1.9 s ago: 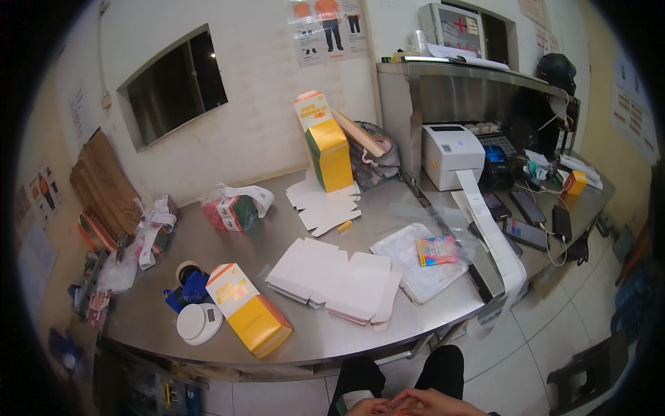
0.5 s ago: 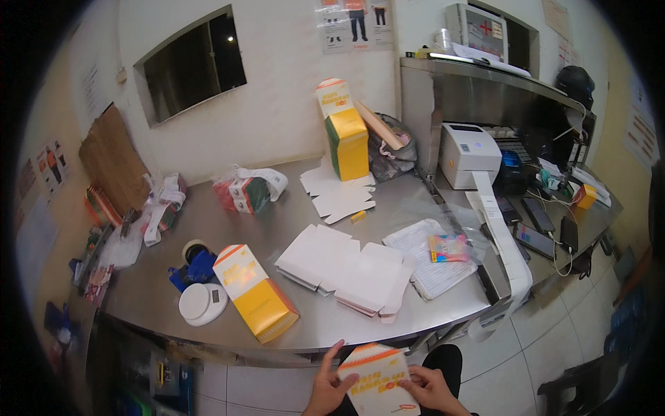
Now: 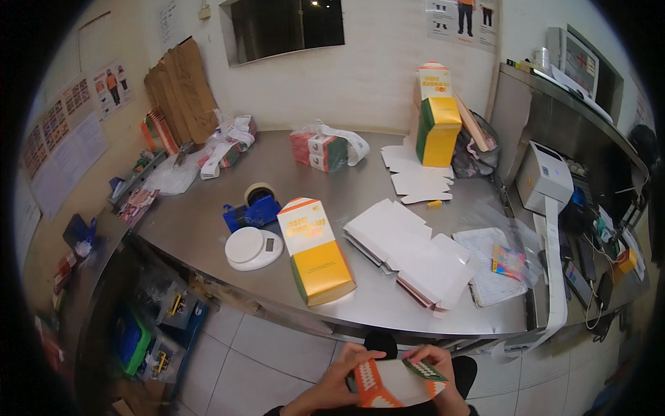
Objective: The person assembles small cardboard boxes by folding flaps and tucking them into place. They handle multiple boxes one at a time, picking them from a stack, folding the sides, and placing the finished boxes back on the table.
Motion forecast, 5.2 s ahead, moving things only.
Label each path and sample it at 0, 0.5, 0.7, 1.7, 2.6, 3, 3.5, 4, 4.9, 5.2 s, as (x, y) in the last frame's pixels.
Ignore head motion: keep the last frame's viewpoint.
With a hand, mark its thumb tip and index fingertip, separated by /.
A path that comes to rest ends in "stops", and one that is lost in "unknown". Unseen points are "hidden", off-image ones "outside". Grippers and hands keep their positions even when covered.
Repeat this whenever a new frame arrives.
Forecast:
yellow, white and green cardboard box: (395, 382) (315, 249) (319, 255) (322, 262) (317, 252) stops
yellow, white and green cardboard box: (406, 251) (406, 251) (406, 251) (409, 244) (401, 238) (467, 335) (412, 398) (415, 381) (408, 383) (408, 393)
left hand: (375, 382)/(379, 353) (305, 246)/(296, 242) (309, 252)/(298, 253) (320, 262)/(308, 237) (355, 246)/(344, 199) (450, 306)/(440, 303) (415, 380)/(415, 374) (412, 376)/(395, 346) (413, 394)/(416, 391) (405, 393)/(418, 384)
right hand: (407, 365)/(407, 359) (313, 232)/(318, 223) (319, 242)/(328, 230) (359, 250)/(365, 232) (401, 212)/(401, 209) (461, 345)/(466, 351) (426, 387)/(430, 384) (439, 384)/(421, 378) (417, 382)/(417, 381) (414, 388)/(409, 386)

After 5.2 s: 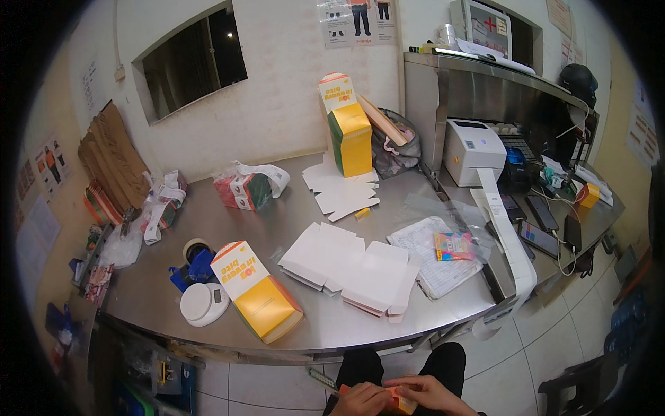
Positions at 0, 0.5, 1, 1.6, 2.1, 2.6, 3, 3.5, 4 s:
yellow, white and green cardboard box: (391, 399) (393, 397) (375, 370) (393, 375) (409, 394) (416, 393) (417, 393) (391, 388) (379, 391)
left hand: (388, 401)/(396, 390) (397, 406)/(405, 391) (328, 360)/(345, 351) (373, 375)/(369, 362) (393, 404)/(395, 397) (398, 404)/(403, 397) (391, 403)/(395, 395) (367, 397)/(357, 374) (359, 394)/(354, 383)
right hand: (396, 393)/(392, 392) (413, 396)/(406, 394) (416, 381)/(432, 351) (402, 380)/(402, 374) (403, 389)/(406, 385) (405, 401)/(399, 398) (402, 400)/(398, 392) (420, 403)/(430, 385) outside/(394, 405)

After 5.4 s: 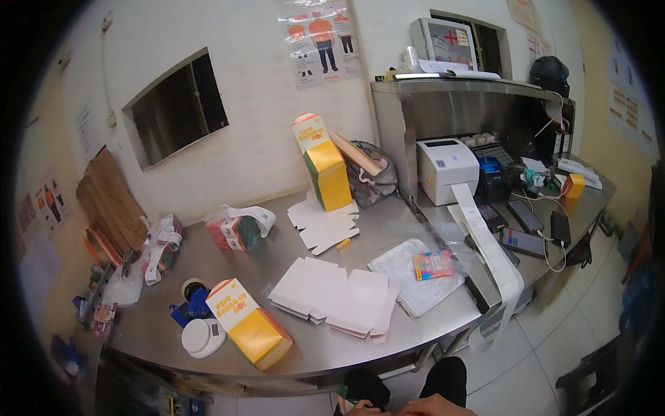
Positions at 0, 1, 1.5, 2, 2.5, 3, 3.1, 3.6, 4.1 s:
yellow, white and green cardboard box: (351, 404) (381, 404) (376, 401) (400, 393) (401, 400) (386, 404) (377, 403) (375, 402) (370, 400)
left hand: outside (373, 405)/(370, 389) (359, 401)/(355, 405) (376, 408)/(377, 406) (376, 413)/(375, 410) (382, 413)/(372, 406) (385, 403)/(373, 388) (374, 405)/(370, 398) (381, 413)/(384, 406)
right hand: outside/(403, 415) outside (386, 403)/(384, 396) (385, 410)/(382, 407) (377, 415)/(378, 412) (379, 412)/(369, 407) (390, 403)/(379, 400) (399, 396)/(395, 388) (389, 409)/(381, 405)

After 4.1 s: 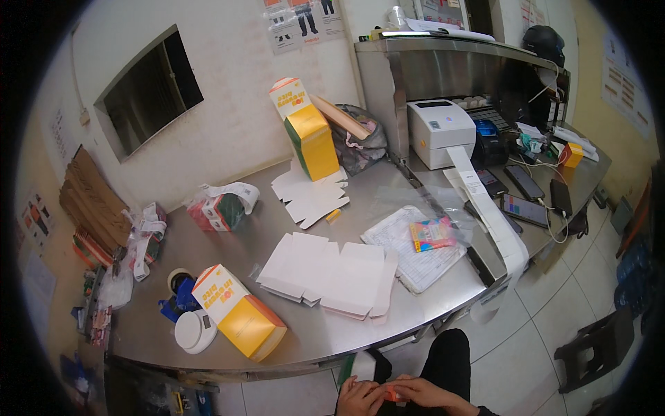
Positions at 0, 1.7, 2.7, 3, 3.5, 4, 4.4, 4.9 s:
yellow, white and green cardboard box: (374, 383) (383, 382) (376, 387) (334, 387) (276, 375) (243, 352) (243, 310) (249, 319)
left hand: (387, 396)/(389, 389) (357, 384)/(369, 380) (362, 403)/(356, 386) (322, 399)/(308, 381) (271, 383)/(240, 355) (243, 348)/(212, 330) (228, 308)/(232, 310) (233, 304)/(227, 282)
right hand: (394, 391)/(385, 386) (400, 391)/(402, 377) (408, 358)/(405, 350) (349, 390)/(342, 380) (289, 350)/(281, 342) (251, 329)/(238, 302) (239, 294)/(246, 288) (241, 309)/(249, 307)

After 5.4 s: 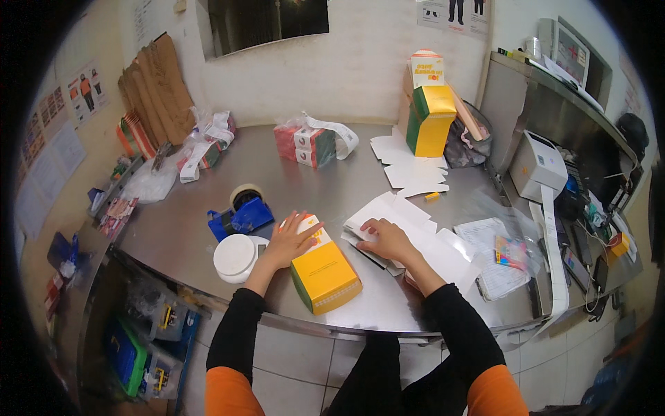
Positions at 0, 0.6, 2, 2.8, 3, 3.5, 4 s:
yellow, white and green cardboard box: (412, 240) (417, 243) (440, 393) (435, 384) (447, 377) (432, 378) (426, 387)
left hand: (315, 243)/(322, 224) (316, 224)/(318, 200) (438, 392)/(433, 389) (415, 376)/(413, 371) (422, 383)/(424, 379) (424, 391)/(436, 385) (416, 392)/(421, 387)
right hand: (359, 247)/(366, 231) (370, 231)/(372, 228) (434, 391)/(436, 386) (442, 375)/(444, 363) (449, 372)/(455, 363) (443, 374)/(440, 378) (440, 386)/(432, 381)

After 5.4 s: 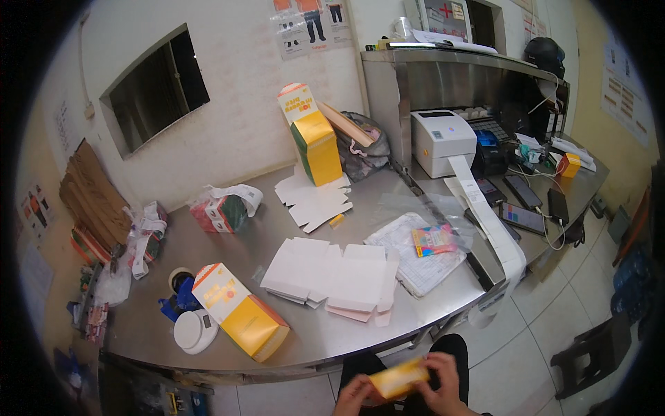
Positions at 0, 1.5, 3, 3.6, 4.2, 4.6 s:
yellow, white and green cardboard box: (398, 381) (417, 381) outside outside outside (405, 394)
left hand: (371, 381)/(376, 378) (408, 398)/(409, 393) outside/(393, 412) outside outside/(389, 413) (410, 399)/(406, 395)
right hand: (420, 377)/(425, 363) (417, 385)/(416, 381) outside outside (419, 405)/(416, 398) (416, 405)/(417, 399)

